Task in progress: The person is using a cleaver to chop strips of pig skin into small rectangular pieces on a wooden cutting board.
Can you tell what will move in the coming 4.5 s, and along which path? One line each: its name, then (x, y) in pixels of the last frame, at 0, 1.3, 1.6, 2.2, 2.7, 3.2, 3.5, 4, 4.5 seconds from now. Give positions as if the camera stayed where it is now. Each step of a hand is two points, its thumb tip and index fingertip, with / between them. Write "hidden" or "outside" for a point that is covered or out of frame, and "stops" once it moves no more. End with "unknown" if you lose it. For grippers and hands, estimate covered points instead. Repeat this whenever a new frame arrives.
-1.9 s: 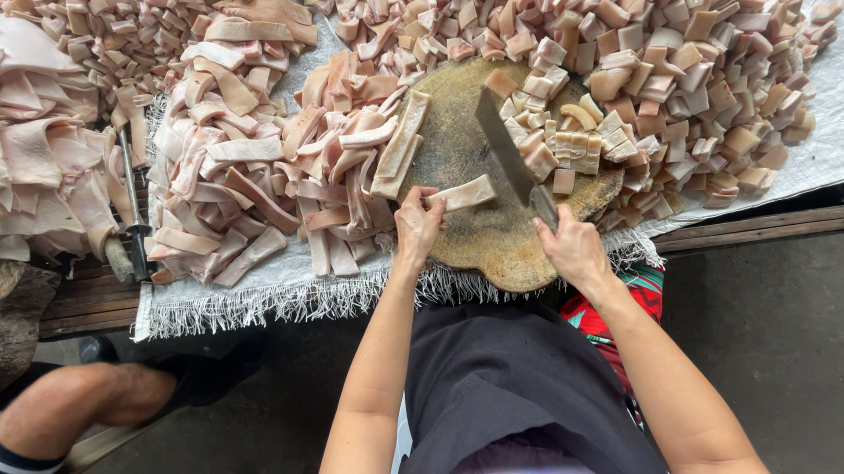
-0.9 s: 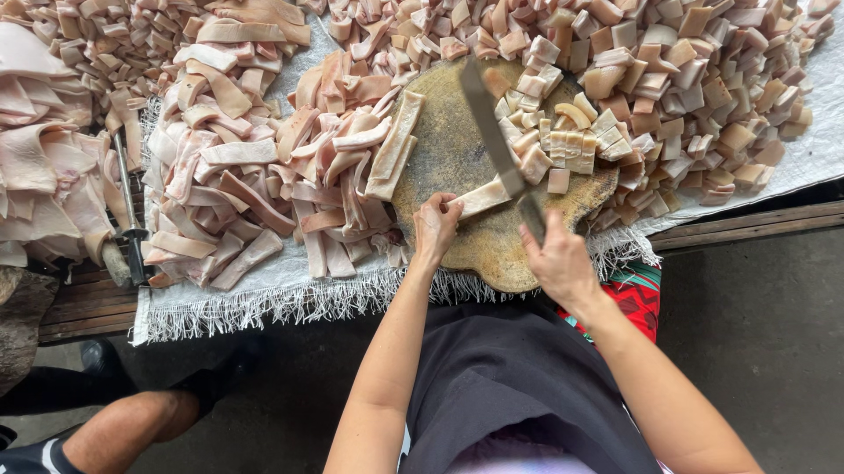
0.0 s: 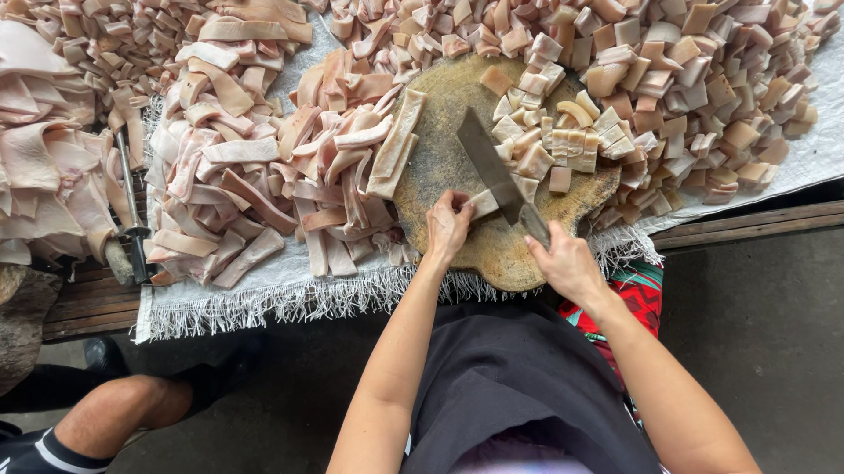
cleaver: (498, 178) (652, 153) (640, 149) (620, 102) (518, 147) (567, 165) (570, 166) (536, 136) (538, 126)
long pale pig skin strip: (398, 133) (398, 133) (398, 133) (398, 133) (400, 131) (419, 111) (502, 146) (491, 181) (482, 184)
bunch of chopped pig skin pieces: (550, 134) (558, 134) (567, 100) (556, 26) (546, 64) stops
left hand: (468, 205)/(467, 201) (571, 211)/(525, 158) (595, 161)/(582, 101) (534, 74)/(552, 30) (394, 156)/(377, 146) (422, 112)/(429, 116) (472, 176)/(470, 187) (438, 196)/(440, 194) (440, 196)/(443, 191)
right hand: (529, 238)/(544, 241) (638, 238)/(656, 238) (624, 232)/(635, 236) (617, 190)/(631, 182) (549, 199)/(562, 201) (584, 236)/(605, 229) (586, 235)/(605, 231) (565, 226)/(579, 214) (562, 217)/(578, 205)

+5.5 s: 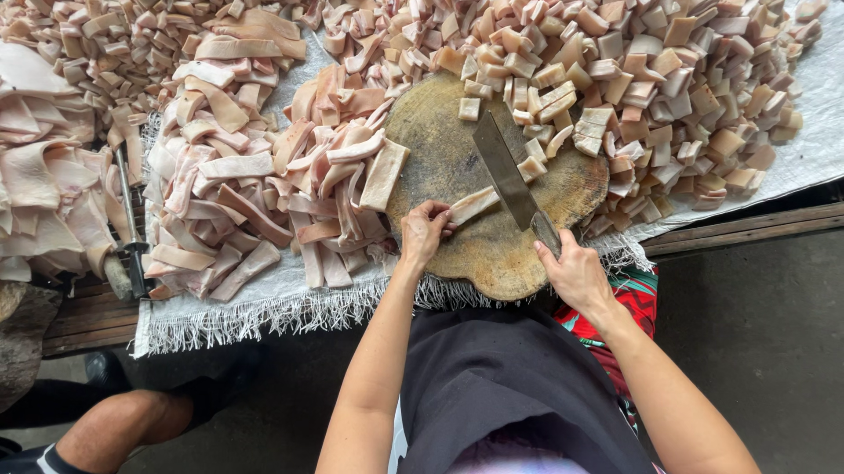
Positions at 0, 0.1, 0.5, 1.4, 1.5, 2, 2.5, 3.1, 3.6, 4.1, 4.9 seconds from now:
cleaver: (510, 182) (512, 176) (496, 190) (492, 194) (508, 181) (484, 213) (543, 187) (528, 180) (511, 190) (500, 197) (492, 188)
long pale pig skin strip: (475, 205) (477, 205) (477, 207) (460, 205) (473, 177) (470, 163) hidden hidden hidden hidden hidden
wide pale pig skin strip: (384, 175) (384, 175) (384, 175) (384, 175) (384, 175) (389, 173) (417, 178) (493, 212) (485, 216) (483, 219) (475, 216)
small bunch of chopped pig skin pieces: hidden hidden hidden hidden hidden (532, 179) (553, 156) (539, 174) stops
left hand: (446, 212)/(450, 207) (451, 211)/(454, 206) (456, 209)/(459, 207) (451, 204)/(453, 197) (461, 199)/(463, 181) (395, 198)/(364, 186) (418, 185)/(414, 180) (465, 217)/(458, 213) (462, 217)/(456, 214) (462, 218)/(458, 214) (459, 211)/(455, 209)
right hand: (537, 244)/(551, 240) (539, 242)/(554, 237) (522, 250)/(540, 243) (523, 254)/(536, 250) (534, 251)/(546, 248) (523, 267)/(535, 261) (561, 255)/(579, 250) (556, 253)/(569, 241) (541, 252)/(557, 244) (527, 258)/(549, 246) (525, 248)/(541, 244)

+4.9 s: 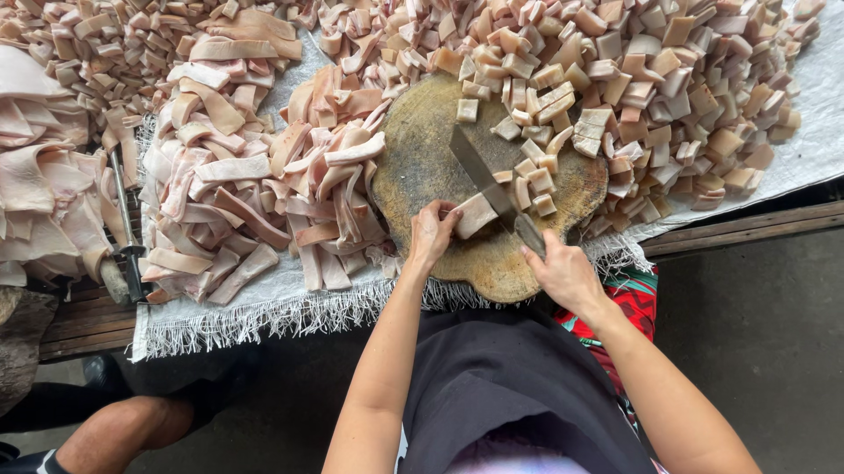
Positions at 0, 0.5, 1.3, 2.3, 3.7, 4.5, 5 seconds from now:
cleaver: (492, 187) (510, 115) (479, 193) (510, 160) (607, 145) (515, 157) (542, 124)
small bunch of chopped pig skin pieces: (534, 174) (534, 174) (534, 174) (541, 163) (527, 38) (524, 60) hidden
left hand: (458, 210)/(454, 208) (464, 202)/(461, 200) (461, 206)/(459, 203) (483, 219)/(465, 199) (529, 68)/(531, 16) (412, 76)/(438, 62) (346, 171)/(329, 161)
right hand: (525, 247)/(540, 243) (537, 233)/(552, 228) (505, 249)/(523, 243) (536, 233)/(540, 241) (605, 219)/(620, 212) (551, 218)/(561, 204) (560, 200)/(573, 196)

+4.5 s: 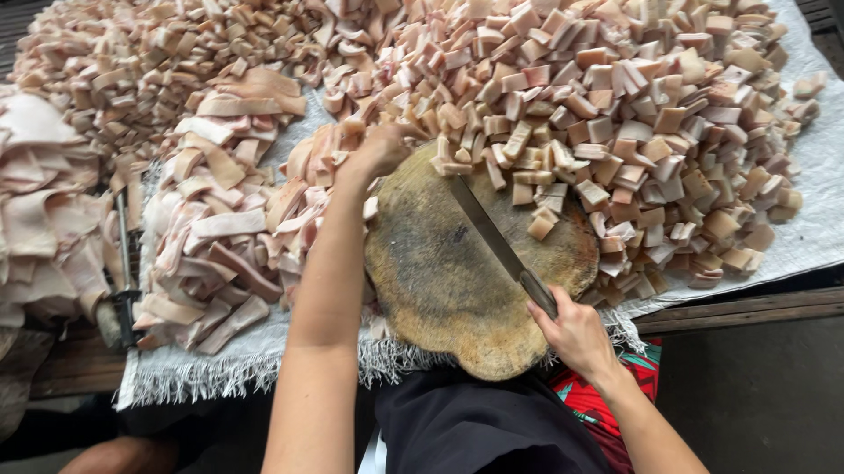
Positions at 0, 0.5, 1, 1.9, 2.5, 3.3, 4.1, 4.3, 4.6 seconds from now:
cleaver: (496, 240) (522, 212) (522, 259) (491, 247) (491, 257) (523, 269) stops
narrow white pig skin strip: (368, 208) (339, 227) (438, 240) (470, 274) (465, 277) hidden hidden hidden hidden
cream pig skin strip: hidden hidden (332, 227) (332, 227) (332, 227) (328, 228) (428, 270) (429, 261) (435, 264)
left hand: (399, 154)/(425, 140) (334, 238)/(318, 227) (418, 265)/(422, 259) (450, 283)/(449, 279) (450, 278)/(454, 269) (344, 243)/(332, 239) (427, 244)/(429, 225) (435, 269)/(433, 234) (445, 279)/(448, 261)
right hand: (530, 305)/(542, 289) (538, 289)/(553, 282) (547, 332)/(563, 327) (519, 323)/(535, 317) (516, 327)/(527, 333) (544, 338)/(561, 337) (545, 335)/(565, 333) (546, 335)/(565, 332) (545, 338)/(557, 338)

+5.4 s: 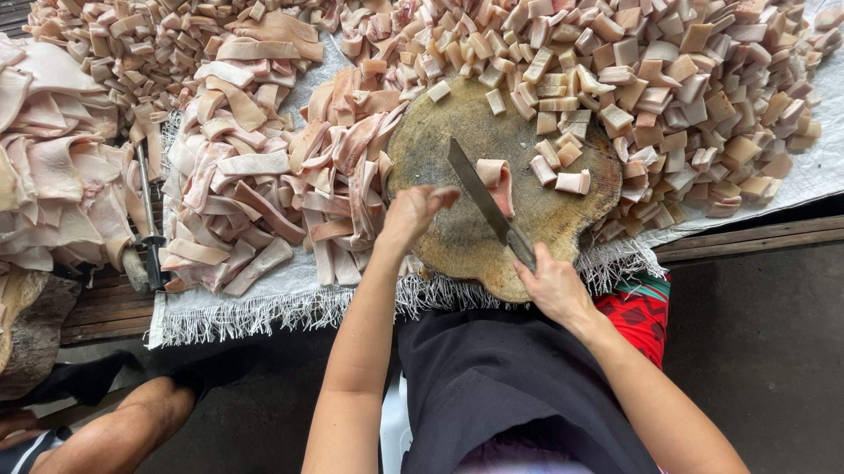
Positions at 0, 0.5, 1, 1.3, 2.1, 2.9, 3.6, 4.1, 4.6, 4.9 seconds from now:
cleaver: (487, 201) (564, 194) (571, 191) (575, 191) (523, 183) (530, 186) (521, 192) (515, 184) (541, 119) (515, 190)
reddish pink pig skin strip: (494, 186) (504, 189) (516, 167) (507, 212) (485, 219) (483, 222) (481, 214) (496, 204) stops
cream pig skin strip: (431, 187) (412, 182) stops
left hand: (445, 195)/(439, 207) (498, 173)/(502, 147) (513, 201)/(496, 195) (486, 235)/(480, 232) (456, 226)/(453, 222) (455, 231)/(454, 228) (457, 219)/(456, 216) (476, 205)/(475, 202) stops
right hand: (520, 263)/(532, 265) (578, 264)/(595, 261) (581, 265)/(596, 264) (584, 263)/(599, 262) (550, 250)/(566, 252) (560, 255)/(575, 261) (549, 258)/(567, 258) (536, 246)/(555, 240) (563, 235)/(577, 227) (541, 255)/(556, 253)

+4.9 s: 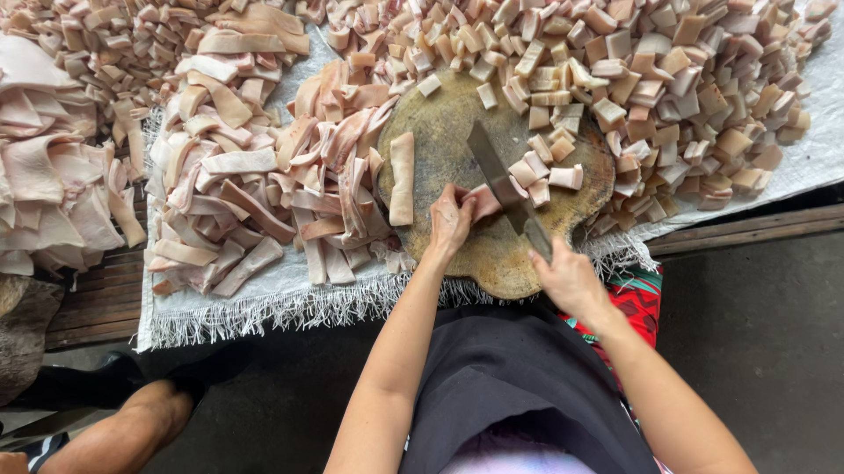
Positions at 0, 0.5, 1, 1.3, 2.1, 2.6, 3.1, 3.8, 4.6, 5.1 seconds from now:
cleaver: (505, 187) (501, 142) (523, 156) (488, 199) (540, 191) (525, 165) (508, 181) (509, 188) (510, 165) (489, 194)
cream pig skin strip: (402, 179) (402, 179) (402, 179) (400, 178) (473, 203) (470, 202) (459, 211) (457, 216) (471, 208) (468, 212)
left hand: (468, 198)/(466, 196) (457, 197)/(454, 185) (471, 204)/(473, 193) (401, 199)/(383, 184) (443, 246)/(453, 219) (433, 215)/(433, 210) (429, 218)/(430, 214) (437, 217)/(439, 212) (454, 208)/(458, 207) (453, 209)/(457, 209)
right hand: (533, 251)/(547, 248) (531, 244)/(544, 237) (543, 235)/(548, 242) (529, 270)/(540, 264) (562, 257)/(581, 256) (555, 246)/(566, 238) (536, 245)/(549, 246) (539, 250)/(553, 251) (540, 243)/(553, 240) (522, 255)/(539, 247)

